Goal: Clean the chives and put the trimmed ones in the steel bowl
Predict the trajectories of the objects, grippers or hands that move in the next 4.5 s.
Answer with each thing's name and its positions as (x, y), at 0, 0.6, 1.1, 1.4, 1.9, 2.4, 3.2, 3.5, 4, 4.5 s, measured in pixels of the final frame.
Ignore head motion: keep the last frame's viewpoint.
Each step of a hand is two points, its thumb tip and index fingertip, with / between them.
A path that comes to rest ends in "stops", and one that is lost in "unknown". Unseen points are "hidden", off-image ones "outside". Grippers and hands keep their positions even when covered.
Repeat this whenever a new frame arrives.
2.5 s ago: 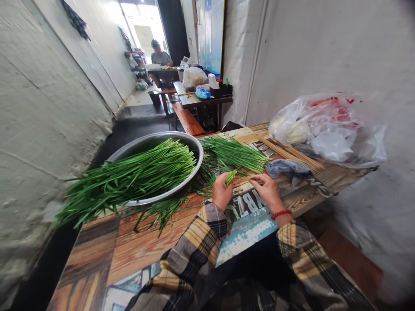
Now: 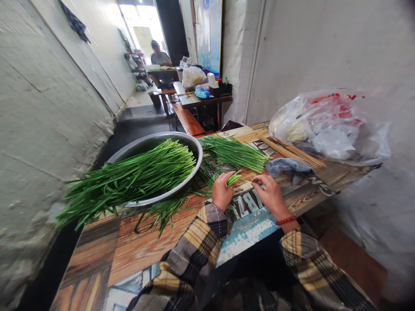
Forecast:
left hand: (233, 181)/(237, 174) (235, 185)/(241, 184) (233, 178)/(235, 180) (237, 184)/(244, 179) (238, 184)/(239, 189) (239, 187)/(242, 192) (230, 180)/(235, 177) (230, 178)/(236, 178) (233, 181)/(239, 175) (242, 184)/(241, 188)
right hand: (254, 182)/(252, 183) (269, 175)/(267, 173) (254, 179)/(253, 179) (248, 183)/(246, 183) (260, 177)/(257, 175) (254, 179)/(253, 181) (264, 172)/(263, 174) (261, 179)/(260, 180) (258, 183)/(256, 183) (257, 177)/(256, 177)

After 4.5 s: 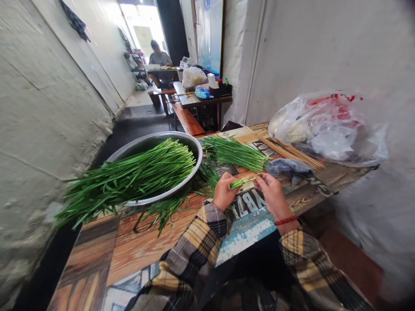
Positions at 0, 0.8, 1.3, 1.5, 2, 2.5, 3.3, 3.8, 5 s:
bunch of green chives: (217, 181) (218, 180) (219, 179) (218, 180) (218, 181) (217, 180) (220, 181) (219, 175) (275, 152)
left hand: (242, 184)/(241, 188) (239, 183)/(237, 188) (239, 182)/(237, 188) (238, 183)/(236, 189) (238, 183)/(237, 188) (237, 184)/(238, 188) (236, 189)/(242, 186) (234, 182)/(242, 177) (310, 234)/(302, 208)
right hand: (256, 177)/(255, 177) (248, 181)/(245, 181) (247, 176)/(247, 176) (256, 169)/(256, 173) (250, 174)/(249, 175) (253, 178)/(252, 177) (254, 182)/(249, 165) (245, 188)/(252, 164) (313, 135)/(318, 140)

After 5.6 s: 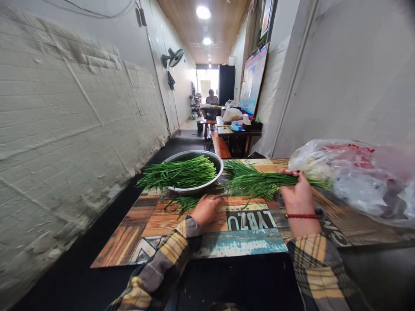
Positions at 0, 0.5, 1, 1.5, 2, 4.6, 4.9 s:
bunch of green chives: (272, 181) (271, 183) (269, 186) (271, 184) (268, 184) (264, 187) (262, 188)
left hand: (220, 204)/(222, 201) (240, 188)/(242, 186) (244, 188)/(244, 190) (226, 189)/(227, 188) (259, 197)/(263, 203) (227, 181)/(242, 185) (224, 193)/(245, 211)

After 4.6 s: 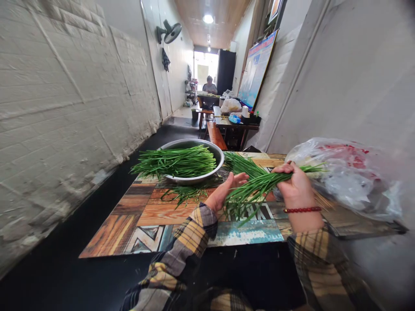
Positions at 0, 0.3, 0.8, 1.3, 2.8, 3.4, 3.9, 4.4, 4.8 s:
bunch of green chives: (270, 181) (269, 182) (271, 181) (276, 179) (270, 183) (273, 186) (276, 185) (279, 204) (263, 199)
left hand: (234, 172)/(248, 178) (230, 185)/(251, 204) (226, 189)/(224, 200) (211, 182)/(211, 193) (255, 195)/(256, 194) (242, 192)/(242, 198) (217, 186)/(215, 192) (231, 183)/(233, 187) (268, 221)/(270, 220)
right hand: (287, 163)/(294, 168) (291, 163)/(298, 168) (288, 167)/(296, 173) (303, 166)/(310, 175) (289, 169)/(288, 178) (292, 171)/(292, 181) (301, 172)/(307, 176) (311, 168)/(305, 176) (274, 169)/(273, 176)

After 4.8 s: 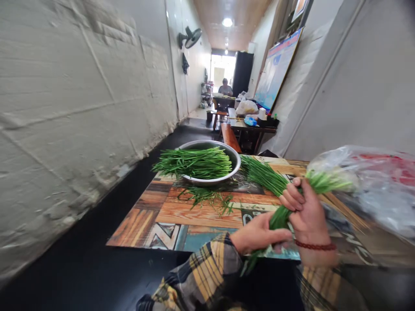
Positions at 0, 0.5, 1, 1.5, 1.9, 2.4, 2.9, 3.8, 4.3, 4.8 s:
bunch of green chives: (287, 210) (285, 211) (269, 202) (191, 143) (188, 153) hidden hidden hidden hidden hidden
left hand: (293, 235)/(294, 234) (274, 202)/(272, 183) (269, 212)/(273, 209) (201, 143)/(200, 142) (191, 152)/(193, 146) (194, 158)/(197, 158) (194, 155)/(195, 157) (193, 155)/(196, 156) (198, 158)/(199, 161) (198, 160)/(200, 162)

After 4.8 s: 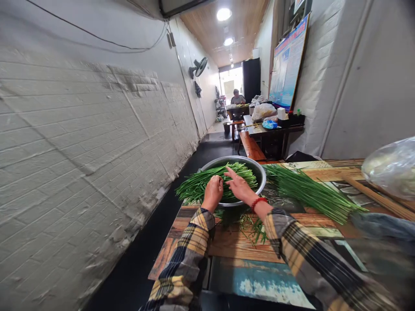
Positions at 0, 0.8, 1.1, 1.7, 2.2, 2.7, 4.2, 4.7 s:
left hand: (221, 180)/(223, 182) (217, 176)/(218, 179) (224, 188)/(226, 191) (259, 217)/(264, 215) (334, 264)/(336, 265) (304, 204)/(303, 209) (329, 233)/(331, 233) (273, 197)/(277, 188)
right hand: (232, 182)/(225, 168) (243, 184)/(238, 175) (294, 196)/(294, 190) (268, 196)/(260, 189) (308, 209)/(293, 202) (339, 211)/(336, 209) (342, 234)/(336, 235) (357, 235)/(352, 235)

